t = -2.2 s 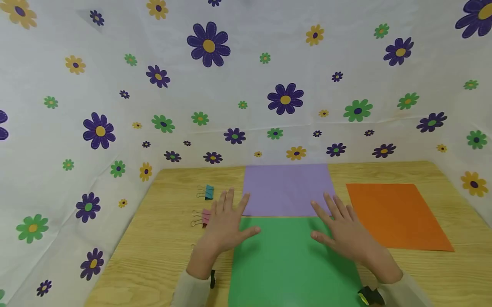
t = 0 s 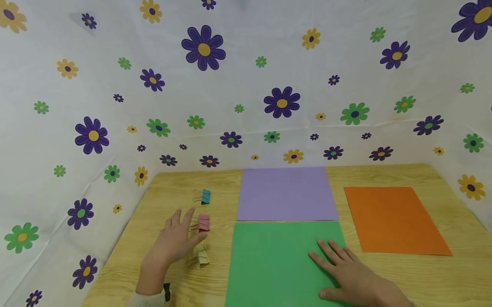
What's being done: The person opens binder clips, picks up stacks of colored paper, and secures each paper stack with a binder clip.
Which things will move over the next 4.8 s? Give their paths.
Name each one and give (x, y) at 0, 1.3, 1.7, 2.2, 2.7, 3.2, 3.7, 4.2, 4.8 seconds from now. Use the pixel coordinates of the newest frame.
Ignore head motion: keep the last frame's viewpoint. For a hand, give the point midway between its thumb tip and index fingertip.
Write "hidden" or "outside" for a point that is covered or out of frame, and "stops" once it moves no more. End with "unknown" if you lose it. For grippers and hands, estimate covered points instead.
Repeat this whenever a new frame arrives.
left hand: (195, 216) (194, 218) (193, 217) (192, 216) (188, 212) (188, 217) (188, 220) (187, 222) (181, 218)

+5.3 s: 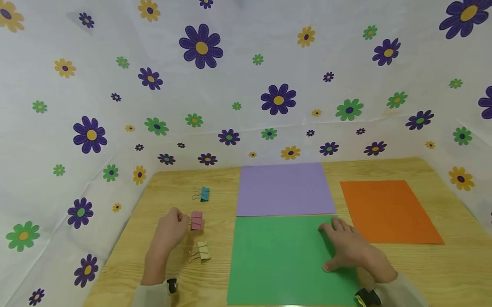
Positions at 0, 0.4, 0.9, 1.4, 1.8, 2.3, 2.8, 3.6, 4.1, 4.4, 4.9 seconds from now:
pink binder clip: (197, 221) (198, 219) (198, 219) (199, 219) (196, 216) (197, 208) (199, 204) (194, 194) (188, 187) (189, 183) (194, 179)
green paper stack: (291, 258) (291, 258) (291, 258) (291, 259) (291, 259) (292, 259) (291, 258) (290, 248) (295, 239) (299, 224) (304, 204)
left hand: (180, 215) (181, 214) (181, 214) (182, 213) (178, 211) (180, 208) (183, 203) (182, 195) (180, 189) (182, 188) (189, 184)
right hand: (308, 243) (310, 240) (310, 239) (311, 232) (311, 229) (313, 241) (314, 229) (314, 218) (320, 213) (325, 202) (333, 186)

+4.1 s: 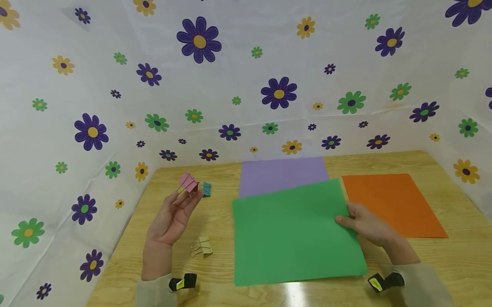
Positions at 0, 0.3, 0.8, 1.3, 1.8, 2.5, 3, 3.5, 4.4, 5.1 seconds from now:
pink binder clip: (189, 183) (190, 179) (194, 176) (200, 172) (204, 174) (206, 174) (207, 175) (211, 179) (223, 188) (231, 195)
green paper stack: (296, 234) (300, 219) (305, 199) (302, 192) (311, 186) (315, 181) (318, 180) (318, 181) (318, 184) (316, 189)
left hand: (181, 185) (182, 184) (190, 180) (194, 175) (196, 175) (197, 175) (198, 177) (200, 181) (210, 187) (215, 193)
right hand: (321, 208) (326, 197) (334, 181) (331, 177) (344, 177) (350, 173) (353, 171) (353, 171) (352, 172) (350, 174)

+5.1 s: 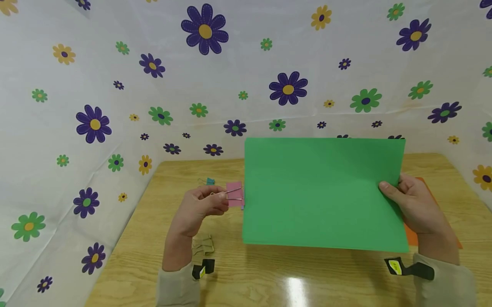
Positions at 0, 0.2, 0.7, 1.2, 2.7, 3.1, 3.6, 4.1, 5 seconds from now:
pink binder clip: (234, 194) (235, 196) (236, 199) (238, 200) (246, 197) (245, 197) (247, 203) (244, 216) (238, 194)
green paper stack: (324, 193) (324, 193) (326, 196) (325, 196) (316, 193) (316, 193) (320, 200) (316, 205) (313, 192)
left hand: (219, 193) (219, 194) (219, 197) (222, 198) (230, 194) (229, 191) (232, 195) (227, 211) (223, 189)
right hand: (362, 178) (362, 179) (363, 180) (361, 181) (351, 176) (354, 172) (357, 177) (351, 183) (349, 178)

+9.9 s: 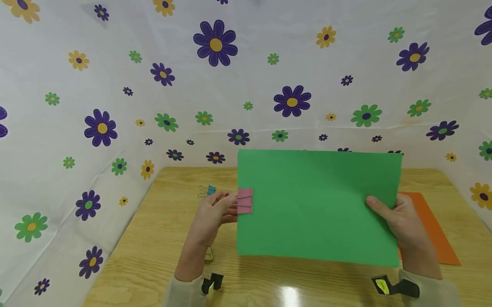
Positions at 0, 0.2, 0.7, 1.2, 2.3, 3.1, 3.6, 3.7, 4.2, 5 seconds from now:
pink binder clip: (244, 201) (244, 201) (240, 206) (238, 222) (241, 242) (241, 246) (241, 248) (241, 248) (243, 249) (241, 256)
green paper stack: (318, 206) (316, 205) (308, 208) (303, 226) (300, 247) (300, 250) (298, 253) (298, 253) (297, 261) (298, 267)
left hand: (230, 194) (230, 195) (224, 200) (224, 217) (226, 235) (228, 240) (227, 242) (228, 242) (229, 242) (225, 247)
right hand: (350, 193) (347, 193) (341, 199) (338, 215) (329, 227) (332, 229) (338, 236) (337, 236) (333, 232) (328, 224)

